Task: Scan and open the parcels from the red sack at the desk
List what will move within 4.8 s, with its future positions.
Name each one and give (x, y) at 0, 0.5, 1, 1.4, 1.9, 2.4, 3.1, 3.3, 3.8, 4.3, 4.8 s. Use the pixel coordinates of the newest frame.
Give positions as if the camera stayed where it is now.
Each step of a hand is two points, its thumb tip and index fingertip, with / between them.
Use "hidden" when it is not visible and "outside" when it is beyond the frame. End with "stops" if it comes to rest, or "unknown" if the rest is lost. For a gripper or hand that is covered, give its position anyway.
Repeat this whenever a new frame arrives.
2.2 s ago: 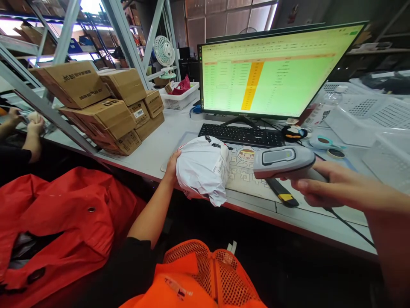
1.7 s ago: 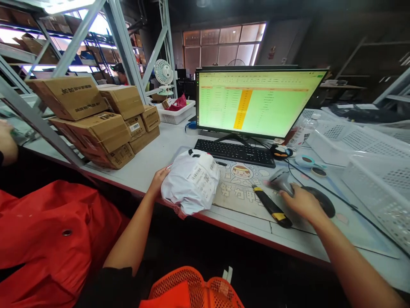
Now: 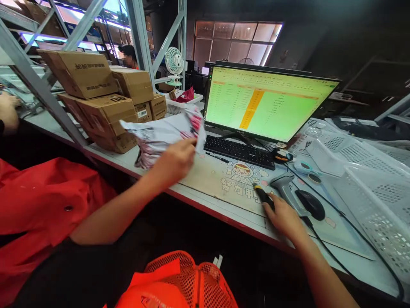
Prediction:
white plastic mailer bag: (168, 137) (205, 177) (208, 176) (207, 177) (202, 178) (203, 178) (199, 188) (200, 185) (195, 185) (195, 180) (192, 230)
black and yellow utility knife: (265, 198) (224, 160) (279, 173) (259, 191) (265, 199) stops
pink and pale blue beauty box: hidden hidden hidden hidden hidden (195, 171) (209, 170) (210, 164) (207, 163) (197, 213) (195, 293)
left hand: (192, 158)/(197, 155) (212, 209)/(219, 210) (214, 210)/(221, 207) (212, 162)/(209, 150) (201, 152)/(201, 151) (192, 147)/(193, 149) (211, 156)/(206, 155) (210, 153)/(207, 147) (202, 148)/(202, 157) (189, 211)/(182, 191) outside/(193, 253)
right hand: (266, 201)/(267, 194) (229, 159)/(223, 158) (278, 172)/(278, 173) (252, 190)/(252, 180) (202, 167)/(201, 166) (204, 207)/(212, 221) (232, 175)/(232, 165) (226, 161)/(225, 155) (219, 169)/(211, 168) (207, 188)/(204, 182) (207, 234)/(206, 230)

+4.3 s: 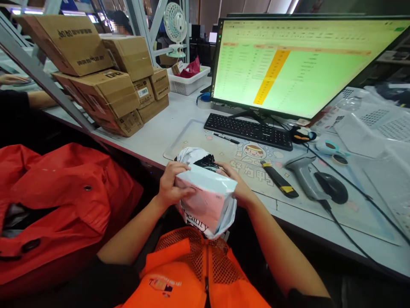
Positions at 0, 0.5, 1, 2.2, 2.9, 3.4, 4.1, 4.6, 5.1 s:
white plastic mailer bag: (202, 163) (201, 210) (192, 229) hidden outside outside hidden hidden hidden
grey barcode scanner: (306, 176) (306, 176) (306, 176) (306, 176) (306, 176) (306, 176) (306, 176) (302, 170) (293, 155)
pink and pale blue beauty box: (204, 197) (204, 267) (167, 305) (183, 286) (179, 265) (250, 247) (238, 161) (239, 204) (242, 206)
clear round zip pouch with beige pads: hidden (210, 231) (198, 263) (201, 245) hidden hidden (175, 148) stops
left hand: (196, 194)/(189, 173) (189, 279)/(202, 231) (194, 261)/(194, 258) (189, 254)/(193, 232) unknown
right hand: (215, 171)/(212, 164) (215, 214)/(214, 210) (202, 228)/(201, 223) unknown

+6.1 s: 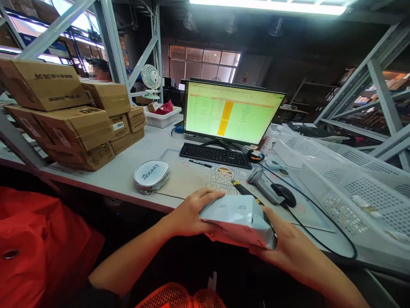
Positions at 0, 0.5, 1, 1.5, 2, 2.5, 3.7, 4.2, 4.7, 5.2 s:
clear round zip pouch with beige pads: (151, 175) (151, 175) (179, 178) (224, 148) (216, 152) (217, 157) (217, 159) (217, 159) (214, 151) (219, 157)
left hand: (222, 232)/(224, 192) (146, 170)/(140, 173) (174, 172)/(173, 163) (199, 140)/(204, 138) (211, 166)/(209, 149) (203, 164)/(214, 152) (200, 161)/(212, 153) (205, 160)/(213, 154) (211, 157)/(218, 163) (211, 167)/(205, 140)

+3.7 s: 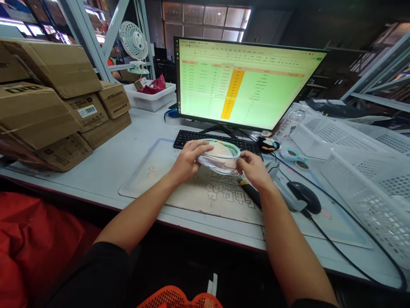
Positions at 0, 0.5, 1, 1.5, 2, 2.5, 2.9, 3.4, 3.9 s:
clear round zip pouch with beige pads: (220, 157) (219, 158) (216, 148) (224, 156) (219, 166) (224, 178) (215, 178) (200, 180) (197, 176)
left hand: (197, 158)/(213, 147) (203, 157)/(213, 149) (210, 159)/(221, 163) (211, 169)/(201, 130) (217, 169)/(212, 155) (218, 187)/(226, 167) (207, 164)/(215, 163) (198, 153)/(199, 156) (198, 151)/(197, 157)
right hand: (234, 159)/(237, 160) (239, 157)/(242, 161) (215, 164)/(210, 168) (242, 158)/(243, 164) (233, 168)/(242, 175) unknown

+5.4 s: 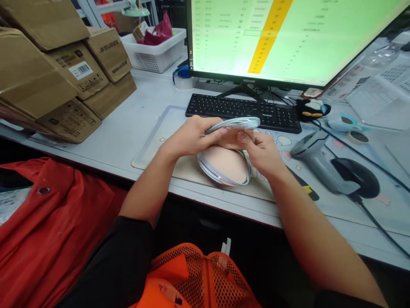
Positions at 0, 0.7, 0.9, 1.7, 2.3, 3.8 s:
clear round zip pouch with beige pads: (225, 156) (222, 157) (221, 154) (220, 147) (215, 141) (224, 153)
left hand: (231, 133)/(227, 137) (224, 127)/(216, 136) (226, 120)/(218, 129) (228, 115)/(218, 123) (222, 108)/(216, 117) (228, 143)/(224, 119)
right hand: (237, 133)/(237, 147) (236, 143)/(241, 157) (231, 148)/(225, 150) (229, 155)/(213, 143) (218, 162)/(217, 147) (232, 147)/(238, 141)

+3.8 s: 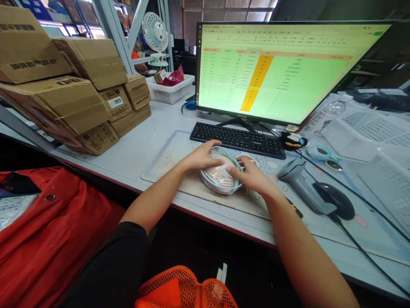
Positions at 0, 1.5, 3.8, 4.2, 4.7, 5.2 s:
clear round zip pouch with beige pads: (220, 171) (211, 195) (279, 191) hidden hidden hidden
left hand: (224, 163)/(221, 143) (226, 171)/(232, 167) (246, 194)/(247, 180) (240, 188)/(239, 178) (217, 153)/(218, 153) (212, 136)/(208, 131)
right hand: (226, 166)/(232, 162) (230, 177)/(230, 178) (308, 224)/(283, 221) unknown

